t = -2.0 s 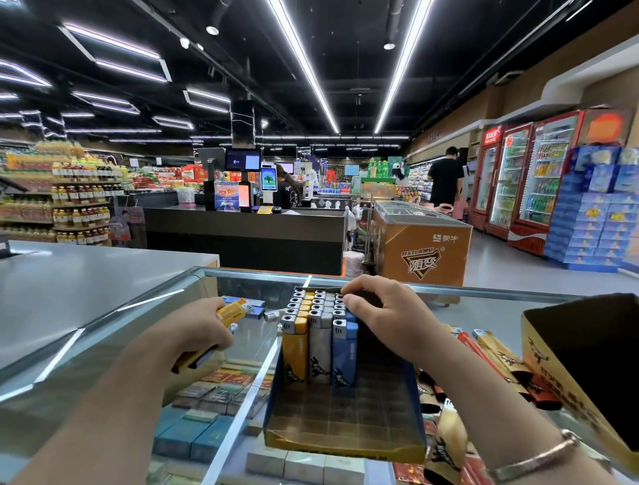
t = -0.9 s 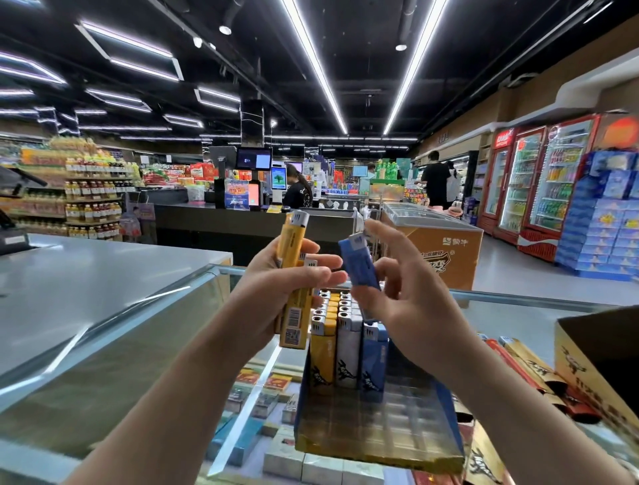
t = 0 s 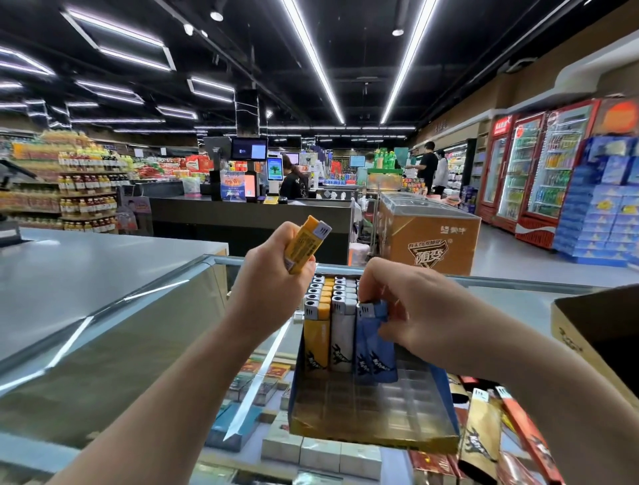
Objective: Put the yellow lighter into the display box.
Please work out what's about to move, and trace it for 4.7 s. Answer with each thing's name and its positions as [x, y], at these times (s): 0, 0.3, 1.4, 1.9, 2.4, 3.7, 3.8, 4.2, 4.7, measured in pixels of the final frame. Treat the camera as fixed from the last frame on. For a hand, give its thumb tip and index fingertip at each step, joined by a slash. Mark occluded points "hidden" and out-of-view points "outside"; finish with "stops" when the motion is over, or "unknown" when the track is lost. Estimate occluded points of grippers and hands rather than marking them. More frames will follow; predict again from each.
blue lighter: [379, 343] [356, 346] [367, 357] stops
yellow lighter: [305, 245] [304, 246] [307, 250] [330, 261] [385, 237] [315, 344] [316, 344] [314, 351] [316, 352]
yellow lighter: hidden hidden hidden hidden [296, 260] [290, 294] [290, 294] [290, 285] [334, 287]
yellow lighter: hidden hidden hidden hidden hidden hidden hidden [265, 245] [287, 277]
left hand: [311, 256]/[306, 255] [311, 258]/[307, 257] [313, 262]/[308, 262] [336, 274]/[333, 269] [315, 265]/[318, 252] [314, 244]/[296, 247] [314, 245]/[298, 248] [307, 236]/[292, 237] [339, 243]/[318, 241]
right hand: [378, 324]/[358, 302] [361, 327]/[334, 322] [349, 323]/[328, 310] [355, 263]/[348, 241] [407, 232]/[413, 224] [312, 321]/[322, 315] [318, 321]/[326, 316] [311, 327]/[316, 324] [315, 298]/[334, 262]

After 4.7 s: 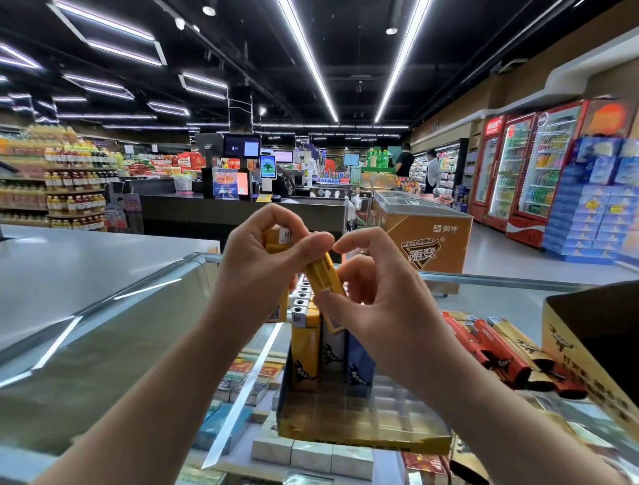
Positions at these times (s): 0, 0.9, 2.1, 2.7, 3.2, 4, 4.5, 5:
yellow lighter: [324, 285] [365, 260] [303, 363] [303, 360] [303, 360] [303, 360] hidden hidden
yellow lighter: [277, 275] [308, 267] [282, 277] [283, 270] [334, 258] [308, 349] [306, 361] [301, 378]
left hand: [330, 239]/[308, 238] [367, 290]/[360, 248] [316, 269]/[315, 278] [292, 226]/[307, 208] [310, 204]/[343, 218] [313, 279]/[322, 286] [313, 280]/[323, 278] [316, 282]/[324, 279]
right hand: [305, 296]/[324, 259] [385, 235]/[383, 231] [285, 341]/[273, 319] [322, 276]/[312, 255] [323, 284]/[328, 237] [300, 323]/[297, 310] [283, 340]/[273, 313] [278, 356]/[280, 344]

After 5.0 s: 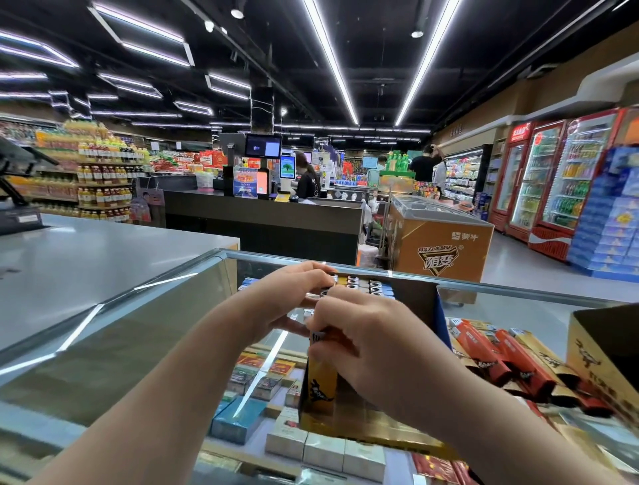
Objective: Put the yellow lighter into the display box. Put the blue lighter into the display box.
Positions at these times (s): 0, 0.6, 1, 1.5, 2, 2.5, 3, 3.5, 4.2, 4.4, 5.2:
white lighter: hidden hidden [311, 300] [311, 300] [311, 300] [311, 300] [307, 303] [304, 307] [294, 264] [324, 219] [403, 234]
white lighter: hidden hidden [311, 315] [311, 315] [311, 315] [311, 315] [301, 321] [290, 327] [293, 244] [312, 190] [310, 203]
blue lighter: hidden hidden [279, 294] [262, 310] [243, 328] hidden hidden hidden [260, 289] [285, 231] [288, 237]
blue lighter: hidden hidden [280, 286] [281, 292] [268, 294] [293, 264] [294, 281] [294, 299] [271, 252] [293, 251] [300, 256]
left hand: [337, 283]/[345, 281] [336, 279]/[343, 280] [265, 275]/[261, 254] [274, 291]/[278, 276] [272, 317]/[265, 313] [292, 270]/[292, 259] [327, 298]/[320, 302] [309, 321]/[295, 319] [300, 264]/[296, 269] [323, 216]/[332, 211] [327, 209]/[328, 214]
right hand: [302, 351]/[304, 340] [374, 281]/[365, 269] [385, 283]/[376, 273] [386, 282]/[377, 271] [386, 284]/[377, 274] [385, 285]/[376, 274] [384, 284]/[375, 272] [384, 285]/[374, 273] [385, 284]/[378, 269] [381, 261]/[377, 234] [423, 237]/[426, 224]

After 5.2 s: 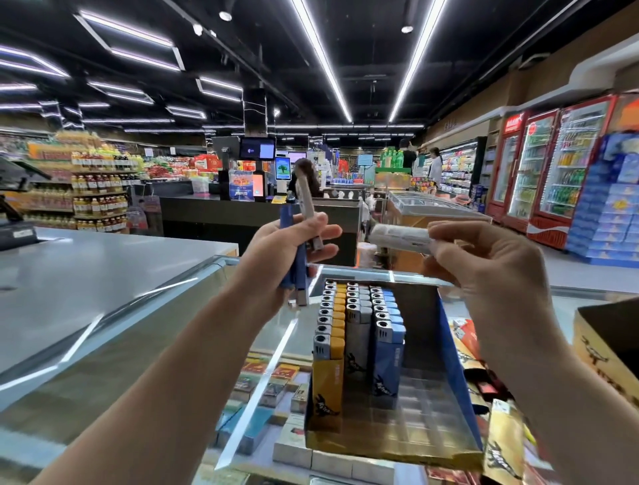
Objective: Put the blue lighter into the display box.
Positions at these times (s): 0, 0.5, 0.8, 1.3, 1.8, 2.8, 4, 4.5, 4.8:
white lighter: [404, 239] [380, 286] [372, 300] [358, 355] [358, 354] [358, 354] hidden hidden hidden
white lighter: [308, 210] [322, 234] [336, 249] [340, 254] [349, 225] [387, 244] [358, 366] stops
blue lighter: [287, 245] [285, 307] [285, 317] [284, 320] [313, 238] [280, 302] [269, 325] [281, 301] [285, 245]
blue lighter: [301, 265] [300, 245] [312, 256] [317, 259] [319, 232] [296, 241] [312, 279] [295, 264] [305, 250]
left hand: [325, 215]/[327, 220] [333, 248]/[322, 246] [343, 267]/[332, 260] [349, 274]/[338, 263] [358, 253]/[347, 232] [340, 224]/[330, 236] [348, 283]/[340, 290] [329, 253]/[329, 256] [317, 210]/[318, 213]
right hand: [425, 241]/[428, 228] [391, 259]/[403, 235] [363, 277]/[364, 256] [346, 321]/[343, 321] [358, 291]/[349, 281] [420, 239]/[416, 230] [345, 323]/[330, 314] [340, 321]/[331, 322] [341, 304]/[340, 289]

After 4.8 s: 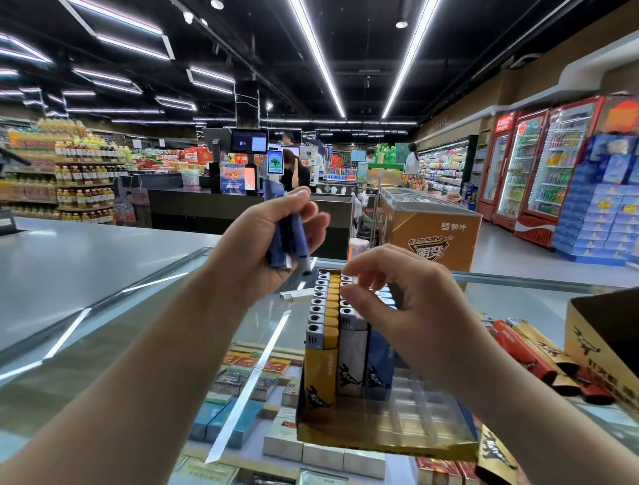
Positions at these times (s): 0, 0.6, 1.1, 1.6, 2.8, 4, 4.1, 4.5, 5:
blue lighter: [277, 232] [366, 232] [392, 265] [383, 343] [385, 362] [385, 362] hidden hidden hidden
blue lighter: [298, 238] [307, 238] [315, 252] [320, 256] [306, 228] [387, 337] [380, 351] [387, 367] [385, 373]
left hand: [311, 196]/[311, 199] [345, 209]/[346, 226] [339, 260]/[332, 265] [344, 266]/[339, 268] [312, 169]/[331, 212] [369, 314]/[368, 269] [370, 317]/[371, 269] [369, 324]/[376, 275] [369, 326]/[376, 276]
right hand: [335, 292]/[334, 277] [387, 239]/[395, 226] [417, 244]/[408, 230] [385, 318]/[389, 305] [360, 271]/[371, 265] [394, 310]/[375, 305] [379, 327]/[360, 321] [376, 337]/[355, 338] [372, 355]/[357, 351]

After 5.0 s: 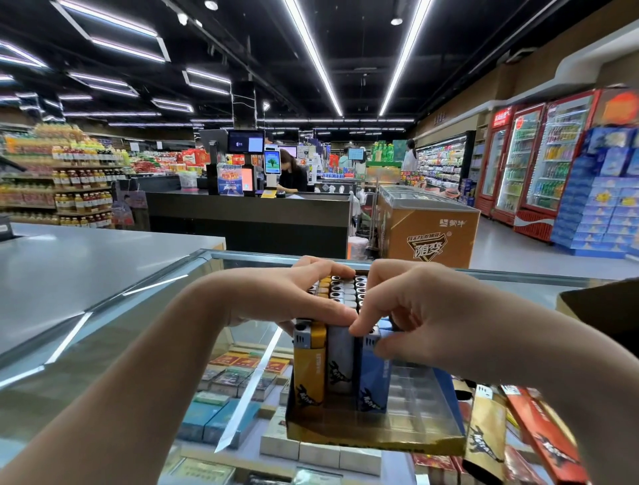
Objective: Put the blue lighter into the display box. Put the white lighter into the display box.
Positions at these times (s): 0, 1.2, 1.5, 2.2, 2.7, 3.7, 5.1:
blue lighter: [374, 370] [402, 367] stops
white lighter: hidden [309, 293] [308, 291] [414, 227] [403, 222] [402, 254] [370, 357]
lighter display box: [376, 383] [409, 371] [411, 370] [405, 376] stops
left hand: [357, 324]/[366, 274] [308, 299]/[300, 283] [306, 292]/[301, 287] [374, 257]/[376, 237] [389, 269]/[383, 247] [369, 286]/[385, 277] [375, 289]/[383, 278]
right hand: [360, 353]/[344, 350] [441, 294]/[421, 286] [435, 293]/[419, 283] [427, 212]/[432, 217] [376, 251]/[382, 236] [384, 264]/[383, 233] [342, 327]/[345, 312]

